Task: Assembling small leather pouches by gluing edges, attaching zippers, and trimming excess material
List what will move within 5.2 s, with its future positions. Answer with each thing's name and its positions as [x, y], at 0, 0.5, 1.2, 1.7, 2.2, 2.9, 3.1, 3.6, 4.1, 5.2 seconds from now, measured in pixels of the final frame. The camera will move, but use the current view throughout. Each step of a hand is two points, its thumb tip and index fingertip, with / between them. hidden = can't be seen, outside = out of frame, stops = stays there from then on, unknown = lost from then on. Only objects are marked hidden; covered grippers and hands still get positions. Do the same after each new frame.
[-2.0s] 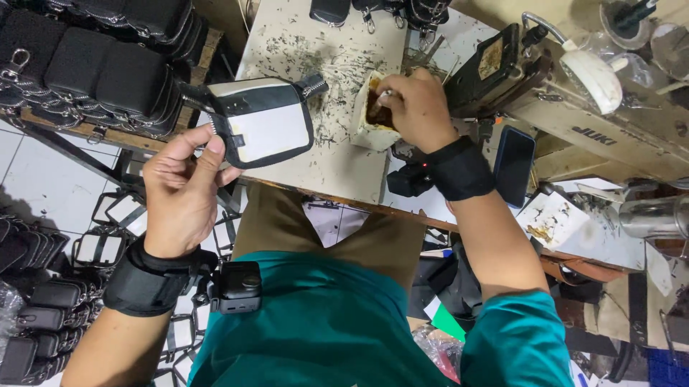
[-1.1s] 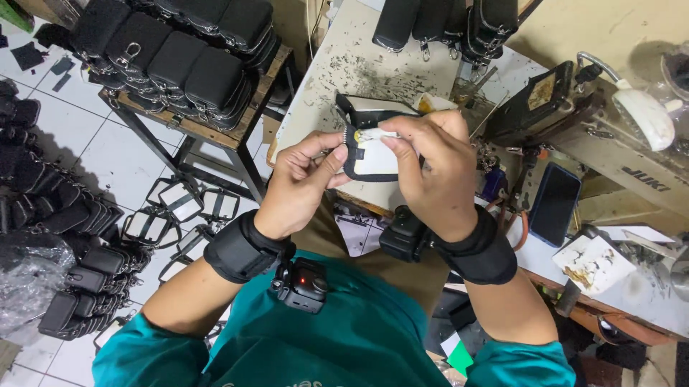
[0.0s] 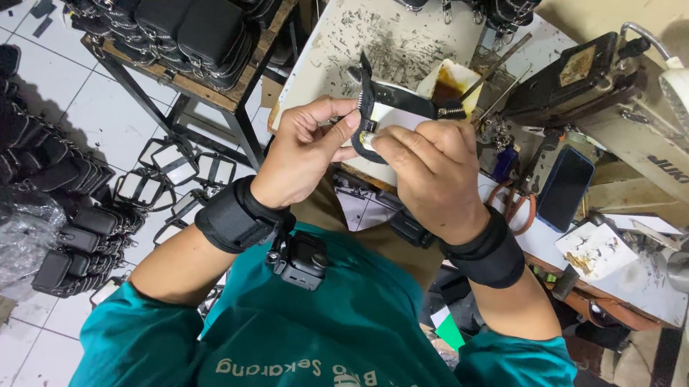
open zipper pouch with white lining: [390, 121] [394, 130] [394, 132] [392, 133] [397, 130] [378, 120] [391, 94] [371, 84] [306, 54] [345, 100]
small white glue brush: [370, 139] [374, 150] [394, 133] [390, 132] [370, 154] [444, 134] [452, 112] [411, 118] [446, 96] [454, 97]
left hand: [359, 117]/[368, 106] [362, 118]/[374, 113] [363, 129]/[374, 115] [364, 130]/[376, 117] [359, 130]/[370, 118] [326, 104]/[336, 96] [304, 75]/[303, 43] [339, 105]/[347, 95] [277, 64]/[271, 66] [313, 106]/[317, 70]
right hand: [391, 137]/[370, 139] [390, 162]/[373, 160] [405, 152]/[389, 145] [411, 139]/[385, 140] [380, 168]/[363, 162] [464, 129]/[463, 122] [470, 114]/[470, 108] [428, 120]/[431, 111] [453, 96]/[445, 88] [463, 90]/[461, 75]

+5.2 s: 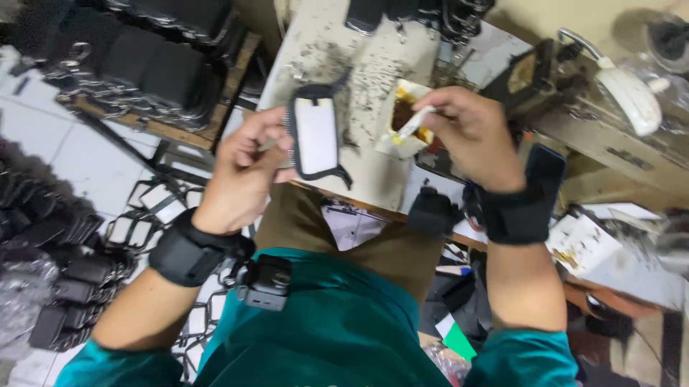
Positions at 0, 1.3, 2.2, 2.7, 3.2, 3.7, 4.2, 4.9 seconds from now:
open zipper pouch with white lining: [315, 134] [343, 151] [340, 153] [332, 151] [343, 173] [343, 185] [303, 174] [105, 218]
small white glue brush: [415, 121] [343, 153] [331, 191] [350, 196] [371, 186] [395, 174] [422, 161] [388, 161]
left hand: [286, 143]/[286, 110] [319, 151]/[328, 120] [321, 149]/[334, 127] [307, 146]/[321, 121] [323, 166]/[339, 142] [318, 173]/[335, 147] [251, 166]/[263, 138] [65, 219]/[69, 220]
right hand: [421, 114]/[417, 102] [353, 148]/[348, 141] [342, 197]/[337, 197] [367, 207]/[359, 208] [344, 203]/[343, 202] [373, 196]/[354, 197] [441, 162]/[443, 158] [400, 166]/[409, 158]

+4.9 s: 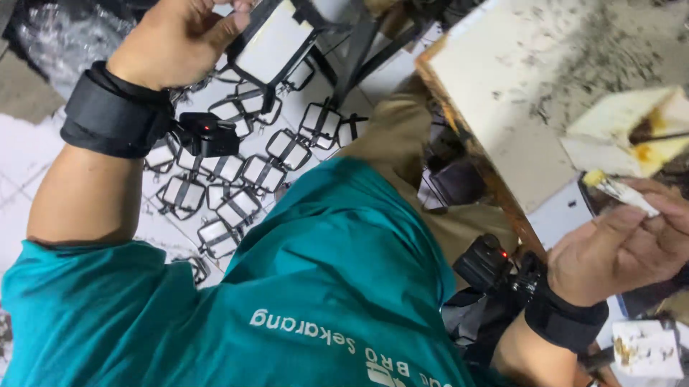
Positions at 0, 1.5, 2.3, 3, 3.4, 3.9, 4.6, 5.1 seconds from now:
open zipper pouch with white lining: [274, 41] [260, 180] [271, 163] hidden hidden hidden hidden hidden
small white glue brush: [621, 191] [536, 193] [533, 195] [545, 193] [551, 206] [584, 222] [590, 238] [594, 243]
black leather zipper pouch: hidden hidden hidden hidden hidden [641, 15] [580, 29] [611, 88]
left hand: [244, 15]/[245, 19] [241, 174]/[258, 156] [250, 161]/[264, 140] [272, 72]/[275, 73] [376, 68]/[343, 86] [534, 46]/[528, 45] [566, 56]/outside [656, 64]/outside
right hand: [641, 208]/[649, 206] [545, 209]/[557, 196] [550, 205]/[554, 196] [551, 215]/[566, 197] [565, 219]/[574, 217] [595, 238]/[595, 229] [598, 256]/[580, 246] [596, 258]/[588, 248]

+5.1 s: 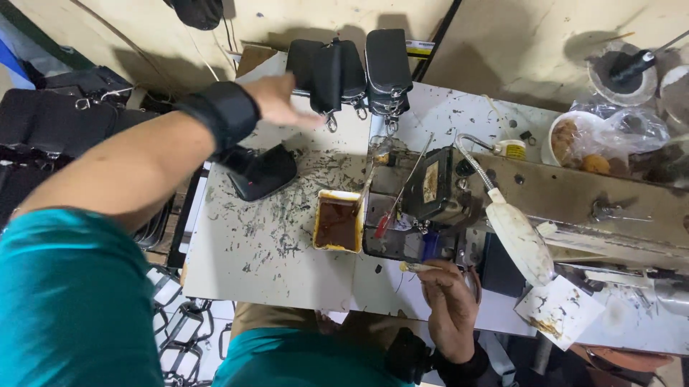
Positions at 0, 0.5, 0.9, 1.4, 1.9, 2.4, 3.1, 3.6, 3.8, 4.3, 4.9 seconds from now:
small white glue brush: [420, 268] [430, 268] [427, 268] [436, 272] [438, 270] [435, 270] [435, 269] [436, 273] [438, 276] stops
black leather zipper pouch: [327, 77] [319, 97] [273, 175] stops
black leather zipper pouch: [352, 70] [352, 70] [352, 70] [360, 85] [320, 107] [304, 146] stops
black leather zipper pouch: [303, 61] [303, 61] [303, 61] [303, 61] [303, 61] [307, 63] [313, 65] [310, 70] [304, 72] [308, 62] [294, 254]
left hand: [325, 126]/[289, 78] [311, 135]/[299, 91] [300, 110]/[271, 116] [366, 115]/[358, 53] [299, 145]/[331, 81] [323, 91]/[356, 66] [332, 74]/[297, 63] [310, 84]/[287, 66] [325, 85]/[289, 65] [313, 86]/[293, 61] [287, 301]/[297, 239]
right hand: [431, 279]/[419, 277] [446, 282]/[431, 279] [442, 281]/[428, 279] [451, 283]/[435, 289] [452, 281]/[436, 283] [446, 283]/[434, 285] [445, 280]/[432, 284] [449, 287]/[437, 290] [448, 290]/[435, 290] [446, 291]/[438, 293] [365, 329]/[377, 315]

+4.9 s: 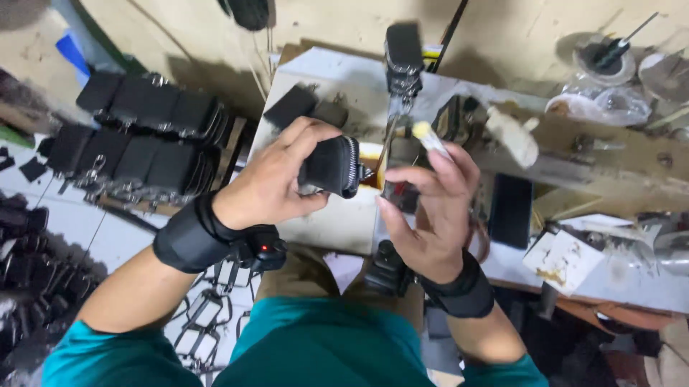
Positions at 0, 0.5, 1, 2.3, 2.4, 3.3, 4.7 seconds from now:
small white glue brush: [432, 141] [372, 289] [339, 304] [375, 271] [391, 266] [384, 257] [385, 254]
black leather zipper pouch: [329, 167] [326, 232] [316, 236] [309, 248] [313, 252] [315, 264] [296, 247]
left hand: [325, 196]/[338, 135] [308, 240]/[331, 219] [321, 251]/[300, 190] [317, 263]/[303, 208] [324, 277]/[311, 213] [322, 292]/[319, 231] [308, 267]/[312, 237]
right hand: [383, 195]/[392, 179] [340, 269]/[390, 216] [325, 285]/[360, 263] [391, 265]/[394, 237] [398, 266]/[398, 239] [396, 254]/[397, 237] [457, 255]/[468, 235]

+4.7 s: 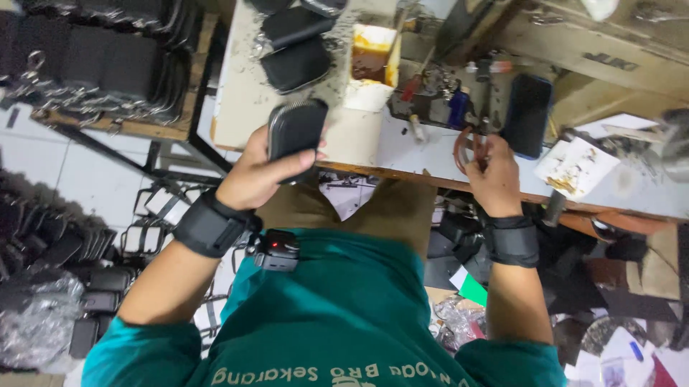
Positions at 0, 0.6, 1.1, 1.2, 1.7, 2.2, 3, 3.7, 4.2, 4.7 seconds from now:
black leather zipper pouch: [296, 138] [299, 170] [302, 180] [300, 182] [300, 167] [293, 170] [296, 166] [308, 172] [273, 169] [281, 186]
scissors with orange-brown handles: [481, 127] [430, 194] [400, 201] [396, 200] [374, 193] [397, 196] [397, 200] [363, 197] [503, 159] [485, 129]
left hand: [312, 161]/[314, 127] [291, 188]/[313, 141] [275, 187]/[313, 147] [273, 182]/[313, 150] [325, 182]/[310, 138] [301, 165]/[310, 133] [310, 167]/[311, 127] [342, 174]/[315, 141] [304, 174]/[287, 129] [304, 186]/[295, 152]
right hand: [474, 163]/[488, 140] [448, 229]/[453, 190] [428, 238]/[428, 206] [438, 228]/[429, 207] [399, 220]/[402, 195] [424, 218]/[424, 218] [412, 220]/[414, 192] [378, 215]/[387, 188] [482, 184]/[505, 167] [472, 152]/[487, 142]

